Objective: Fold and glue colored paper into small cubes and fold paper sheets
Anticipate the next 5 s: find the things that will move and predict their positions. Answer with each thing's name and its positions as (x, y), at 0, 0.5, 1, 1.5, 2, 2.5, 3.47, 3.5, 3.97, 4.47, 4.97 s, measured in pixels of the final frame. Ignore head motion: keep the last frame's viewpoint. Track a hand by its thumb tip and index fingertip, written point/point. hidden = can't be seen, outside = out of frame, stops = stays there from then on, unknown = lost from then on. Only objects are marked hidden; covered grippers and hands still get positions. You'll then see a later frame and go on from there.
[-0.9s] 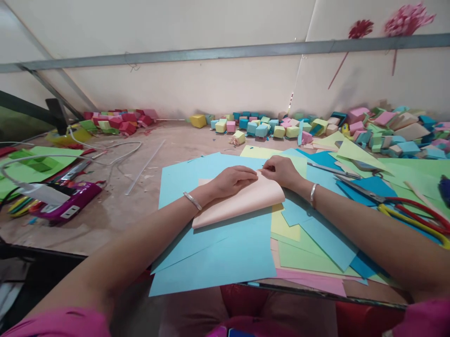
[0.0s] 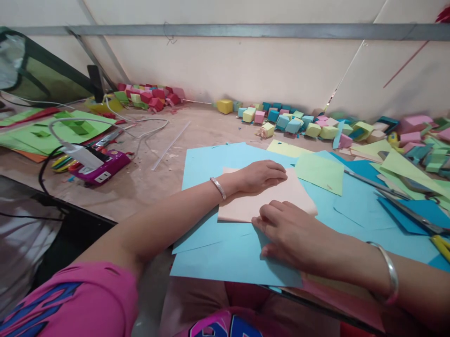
peach paper sheet: (260, 199) (261, 195) (271, 196) (263, 200) (263, 199) (259, 200) (263, 198) (264, 199) (256, 192) (249, 194) (242, 197)
left hand: (280, 180)/(289, 182) (280, 181)/(288, 183) (279, 181)/(289, 186) (279, 181)/(289, 184) (279, 181)/(290, 182) (280, 182)/(288, 186) (282, 179)/(291, 178) (282, 179)/(291, 179) (272, 157)/(276, 158) (251, 149)/(254, 160) (209, 219)/(215, 219)
right hand: (261, 253)/(262, 232) (252, 258)/(239, 223) (226, 270)/(221, 223) (274, 250)/(265, 218) (315, 245)/(308, 223) (280, 247)/(277, 221) (320, 237)/(324, 229) (315, 234)/(318, 227) (271, 211)/(274, 218) unknown

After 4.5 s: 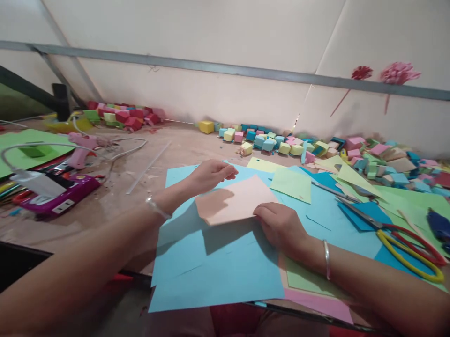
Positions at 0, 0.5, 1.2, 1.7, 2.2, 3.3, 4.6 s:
peach paper sheet: (233, 212) (226, 216) (233, 216) (235, 217) (238, 215) (237, 214) (225, 198)
left hand: (233, 169)/(236, 179) (194, 242)/(200, 241) (189, 244)/(193, 248) (218, 228)/(215, 230) (222, 222)/(217, 231) (219, 217)/(217, 230) (226, 238)/(234, 223)

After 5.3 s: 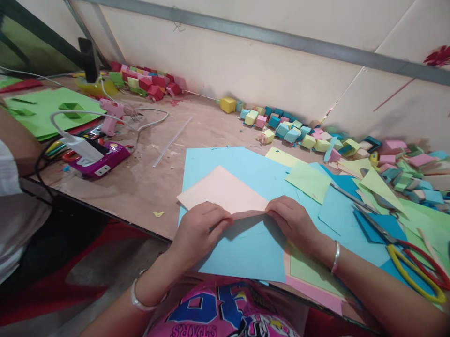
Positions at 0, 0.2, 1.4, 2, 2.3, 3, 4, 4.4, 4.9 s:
peach paper sheet: (225, 193) (222, 195) (231, 196) (234, 195) (234, 194) (250, 189) (251, 191) (242, 194) (248, 184)
left hand: (231, 221)/(232, 222) (223, 214)/(223, 221) (223, 197)/(212, 208) (221, 190)/(214, 199) (221, 192)/(214, 197) (222, 189)/(227, 185) (217, 220)/(221, 221) (237, 225)/(240, 216) (239, 179)/(235, 183)
right hand: (272, 210)/(266, 216) (269, 211)/(267, 216) (270, 211)/(273, 216) (273, 208)/(275, 219) (274, 207)/(276, 219) (278, 226)/(272, 230) (272, 226)/(266, 228) (275, 222)/(274, 234) (284, 212)/(275, 216)

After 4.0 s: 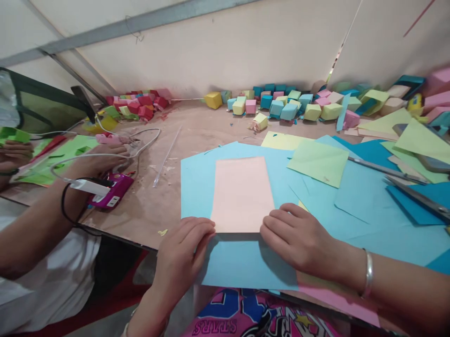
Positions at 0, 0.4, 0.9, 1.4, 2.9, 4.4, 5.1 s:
peach paper sheet: (243, 195) (232, 201) (239, 187) (240, 184) stops
left hand: (212, 234)/(216, 234) (229, 238)/(230, 228) (230, 182)/(225, 189) (237, 175)/(234, 180) stops
right hand: (270, 231)/(266, 234) (276, 224)/(278, 237) (286, 210)/(277, 215) (279, 215)/(272, 210) (287, 224)/(274, 201) (276, 221)/(269, 197) (276, 219)/(269, 196)

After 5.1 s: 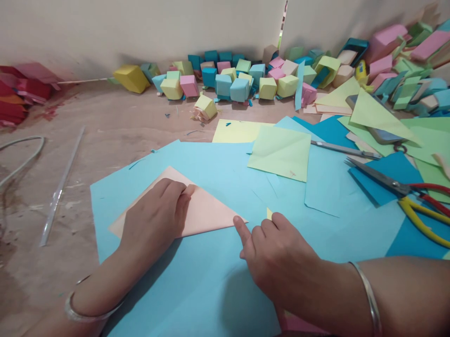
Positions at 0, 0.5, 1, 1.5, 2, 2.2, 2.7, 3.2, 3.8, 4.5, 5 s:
peach paper sheet: (190, 209) (191, 209) (189, 210) (187, 209) (186, 210) (186, 211) (185, 212) (184, 212) (193, 214) (169, 216) (185, 213)
left hand: (185, 193)/(181, 202) (188, 193)/(181, 203) (189, 193)/(182, 203) (183, 196)/(182, 201) (183, 196)/(182, 204) (181, 198)/(180, 203) (180, 198)/(181, 186) (180, 198)/(177, 198) (188, 200)/(191, 206) (233, 221)/(203, 218) (186, 229)/(183, 205)
right hand: (246, 244)/(232, 218) (251, 248)/(238, 224) (246, 256)/(240, 233) (242, 246)/(248, 244) (241, 248)/(240, 243) (242, 248)/(242, 243) (237, 250)/(237, 238) (234, 254)/(244, 239) (235, 252)/(244, 240) (254, 240)/(254, 248) (259, 238)/(255, 245)

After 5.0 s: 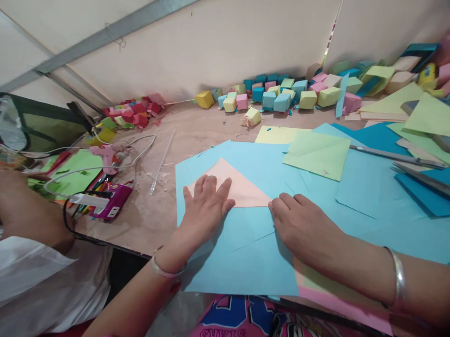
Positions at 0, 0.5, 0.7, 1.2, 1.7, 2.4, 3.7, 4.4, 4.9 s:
peach paper sheet: (231, 186) (223, 189) (221, 188) (225, 180) (226, 181) (228, 191) (248, 207) (252, 214) (270, 242)
left hand: (229, 200)/(228, 183) (185, 202)/(179, 182) (196, 207)/(193, 186) (262, 213)/(270, 186) (205, 209)/(206, 185) (207, 203)/(218, 196) (216, 216)/(220, 222) (211, 217)/(214, 221) (200, 229)/(202, 232)
right hand: (285, 216)/(281, 223) (283, 215)/(282, 222) (284, 216)/(282, 224) (275, 218)/(275, 221) (283, 217)/(282, 228) (284, 212)/(275, 217) (269, 204)/(268, 205) (278, 208)/(270, 200) (284, 206)/(280, 201)

